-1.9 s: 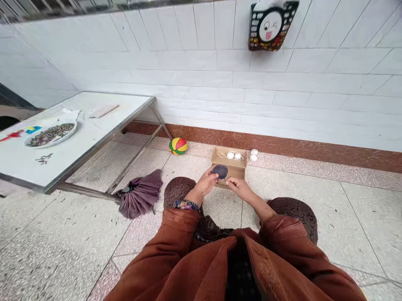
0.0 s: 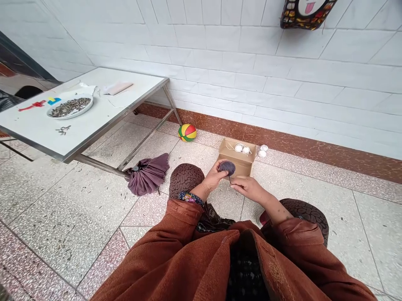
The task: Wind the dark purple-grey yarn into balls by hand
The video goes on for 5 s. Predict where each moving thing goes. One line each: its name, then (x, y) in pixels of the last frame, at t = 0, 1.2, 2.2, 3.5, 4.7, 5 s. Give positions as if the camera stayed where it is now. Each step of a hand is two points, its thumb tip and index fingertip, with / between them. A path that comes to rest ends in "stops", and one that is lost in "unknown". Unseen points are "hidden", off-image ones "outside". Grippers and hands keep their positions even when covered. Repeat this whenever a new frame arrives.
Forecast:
large dark purple-grey yarn ball: (227, 168) (235, 151) (239, 158) (234, 149) (239, 156) (232, 149)
left hand: (229, 173)/(228, 161) (231, 151)/(239, 141) (237, 157)/(242, 147) (237, 154)/(237, 146) (238, 158)/(243, 147) (235, 151)/(234, 145)
right hand: (231, 186)/(230, 188) (238, 142)/(237, 146) (242, 145)/(240, 150) (235, 163)/(233, 166) (243, 151)/(241, 156) (234, 162)/(232, 165)

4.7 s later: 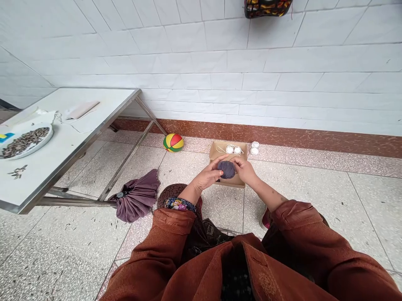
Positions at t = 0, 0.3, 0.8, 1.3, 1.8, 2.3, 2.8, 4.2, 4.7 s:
large dark purple-grey yarn ball: (226, 170) (218, 161) (227, 173) (218, 161) (225, 168) (219, 163) (228, 173) (220, 161) (225, 170)
left hand: (224, 173)/(229, 158) (221, 163)/(220, 155) (227, 177)/(231, 159) (222, 164)/(221, 155) (222, 169)/(229, 160) (220, 164)/(220, 157) (226, 175)/(231, 161) (220, 164)/(223, 158) (225, 174)/(229, 162)
right hand: (230, 161)/(230, 166) (222, 175)/(222, 178) (233, 156)/(233, 160) (221, 177)/(221, 180) (230, 163)/(229, 168) (222, 178)/(221, 180) (231, 161)/(229, 164) (225, 168)/(226, 172) (230, 162)/(227, 165)

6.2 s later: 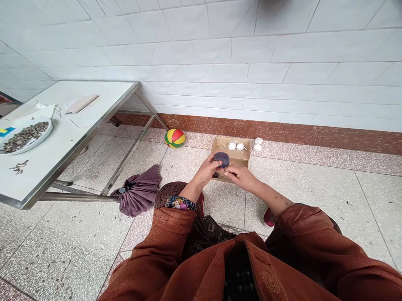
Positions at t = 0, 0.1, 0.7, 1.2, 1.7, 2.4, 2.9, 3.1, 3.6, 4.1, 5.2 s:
large dark purple-grey yarn ball: (221, 161) (222, 161) (224, 161) (227, 168) (221, 159) (231, 168) (222, 161) (229, 169) (223, 159) (229, 168) (225, 166)
left hand: (223, 162)/(224, 153) (224, 164)/(225, 155) (222, 163)/(227, 155) (229, 174)/(229, 155) (222, 159)/(222, 155) (229, 169)/(234, 155) (225, 162)/(221, 156) (231, 172)/(230, 158) (224, 161)/(223, 155) (229, 164)/(232, 160) (229, 170)/(226, 157)
right hand: (225, 174)/(224, 177) (226, 173)/(224, 176) (231, 164)/(230, 168) (233, 163)/(233, 167) (226, 172)/(226, 176) (234, 158)/(233, 163) (224, 176)/(224, 180) (235, 159)/(233, 163) (227, 170)/(225, 172) (232, 164)/(230, 166) (232, 165)/(231, 168)

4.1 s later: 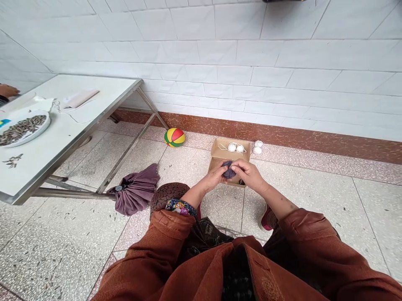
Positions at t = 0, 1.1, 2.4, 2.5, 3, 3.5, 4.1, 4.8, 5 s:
large dark purple-grey yarn ball: (229, 170) (225, 168) (238, 158) (236, 154) (221, 161) (216, 165) (221, 167) (219, 161) (217, 174)
left hand: (229, 167)/(233, 162) (229, 172)/(226, 159) (226, 168)/(228, 159) (224, 166)/(224, 160) (225, 173)/(224, 169) (218, 169)/(215, 164) (224, 172)/(220, 167) (227, 168)/(220, 153) (224, 181)/(218, 163)
right hand: (233, 166)/(230, 168) (232, 168)/(231, 170) (233, 167)/(231, 169) (232, 170)/(229, 172) (241, 179)/(241, 181) (238, 182)/(238, 182) (240, 178)/(240, 177) (236, 183)/(232, 185) (253, 195)/(242, 195)

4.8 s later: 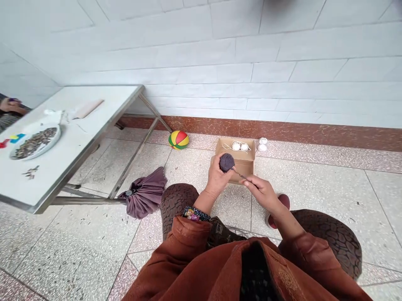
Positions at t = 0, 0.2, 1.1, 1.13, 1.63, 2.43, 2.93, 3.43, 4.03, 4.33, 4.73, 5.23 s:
large dark purple-grey yarn ball: (226, 162) (225, 175) (234, 238) (234, 239) (223, 244) (240, 281) (235, 284) (228, 256) (219, 202) (227, 198) (212, 181) (225, 214)
left hand: (234, 168)/(226, 154) (233, 182)/(225, 165) (241, 229)/(246, 224) (241, 232)/(246, 223) (238, 260)/(233, 230) (250, 291)/(250, 253) (246, 291)/(247, 253) (217, 252)/(234, 223) (218, 202)/(221, 195) (230, 205)/(226, 181) (218, 187)/(216, 174) (224, 222)/(223, 189)
right hand: (244, 183)/(240, 186) (263, 195)/(252, 196) (255, 196)/(246, 187) (251, 200)/(239, 193) (232, 223)/(235, 223) (271, 224)/(270, 226) (278, 221)/(275, 224) unknown

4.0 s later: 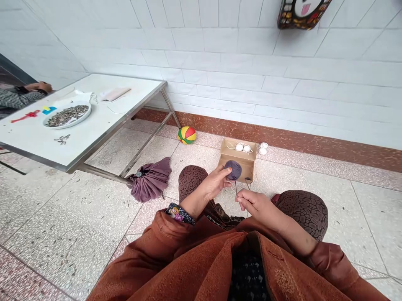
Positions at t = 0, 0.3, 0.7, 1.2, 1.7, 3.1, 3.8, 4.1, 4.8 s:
large dark purple-grey yarn ball: (232, 171) (238, 171) (225, 159) (237, 178) (228, 143) (239, 138) (254, 144) (241, 138) (250, 140)
left hand: (232, 169)/(232, 168) (241, 174)/(237, 160) (231, 162)/(228, 156) (237, 183)/(236, 163) (233, 149)/(229, 138) (242, 138)/(238, 130) (252, 148)/(256, 135) (245, 140)/(243, 132) (250, 144)/(252, 133)
right hand: (238, 198)/(240, 206) (245, 161)/(245, 166) (235, 181)/(236, 188) (240, 166)/(239, 171) (241, 152)/(240, 156) (242, 150)/(241, 153) (257, 136)/(256, 141) (245, 148)/(245, 152) (251, 140)/(251, 145)

